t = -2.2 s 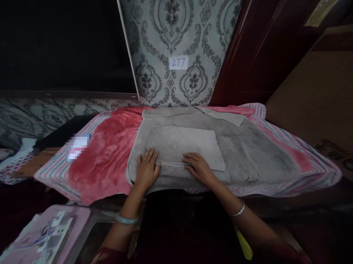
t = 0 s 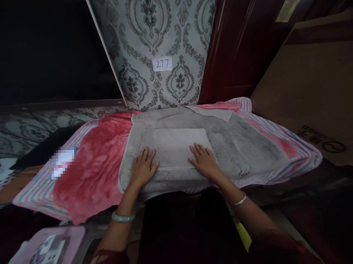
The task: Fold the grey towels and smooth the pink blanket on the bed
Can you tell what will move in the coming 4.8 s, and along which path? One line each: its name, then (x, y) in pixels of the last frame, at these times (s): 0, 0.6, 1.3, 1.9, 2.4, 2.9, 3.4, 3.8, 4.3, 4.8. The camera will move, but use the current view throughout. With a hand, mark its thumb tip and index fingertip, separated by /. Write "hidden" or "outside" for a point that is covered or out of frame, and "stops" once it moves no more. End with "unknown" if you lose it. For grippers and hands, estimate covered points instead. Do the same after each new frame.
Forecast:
left hand: (157, 163)/(154, 151) (157, 162)/(154, 151) (166, 148)/(163, 138) (165, 148)/(163, 138) (165, 148)/(163, 138) (165, 149)/(163, 139) (160, 138)/(156, 131) (159, 138)/(157, 132) (159, 137)/(158, 130) (170, 149)/(169, 139)
right hand: (188, 158)/(190, 147) (203, 160)/(202, 149) (183, 150)/(183, 139) (169, 140)/(168, 132) (192, 137)/(196, 130) (174, 145)/(175, 135) (175, 145)/(175, 136) (161, 139)/(159, 132) (194, 139)/(196, 131) (184, 152)/(185, 141)

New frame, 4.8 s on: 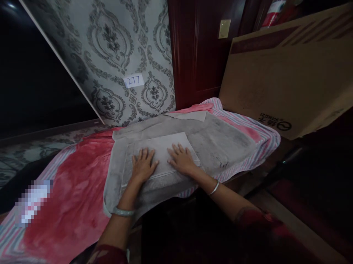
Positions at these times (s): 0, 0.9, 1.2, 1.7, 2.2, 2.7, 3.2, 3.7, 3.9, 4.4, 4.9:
right hand: (168, 160)/(168, 149) (189, 170)/(186, 156) (191, 168)/(187, 159) (196, 163)/(189, 163) (190, 155)/(186, 153) (154, 151)/(155, 142) (141, 149)/(139, 143) (161, 145)/(164, 139) (174, 145)/(177, 137) (158, 158)/(157, 148) (170, 167)/(170, 156)

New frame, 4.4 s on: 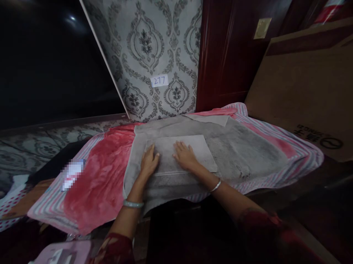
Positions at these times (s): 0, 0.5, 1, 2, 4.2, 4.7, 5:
small folded grey towel: (178, 154) (178, 154) (178, 154) (178, 154) (187, 157) (185, 159) (187, 156)
left hand: (158, 154)/(155, 145) (162, 164)/(161, 155) (157, 171)/(155, 162) (143, 182)/(149, 173) (165, 149)/(165, 148) (166, 146)/(163, 140) (169, 141)/(167, 134)
right hand: (174, 155)/(174, 146) (185, 166)/(186, 155) (204, 182)/(202, 162) (210, 183)/(202, 166) (205, 144)/(202, 142) (208, 147)/(203, 138) (215, 143)/(211, 131)

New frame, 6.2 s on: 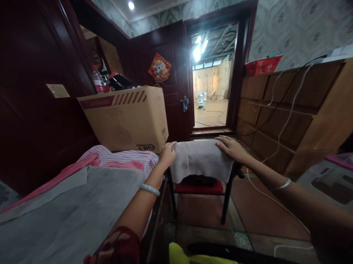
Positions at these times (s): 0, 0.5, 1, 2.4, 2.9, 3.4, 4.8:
large grey towel: (69, 216) (69, 216) (69, 216) (69, 216) outside outside outside
left hand: (173, 151)/(178, 143) (178, 157)/(176, 144) (170, 169)/(166, 153) unknown
right hand: (216, 143)/(214, 140) (202, 157)/(199, 141) (197, 157)/(195, 141) outside outside outside outside

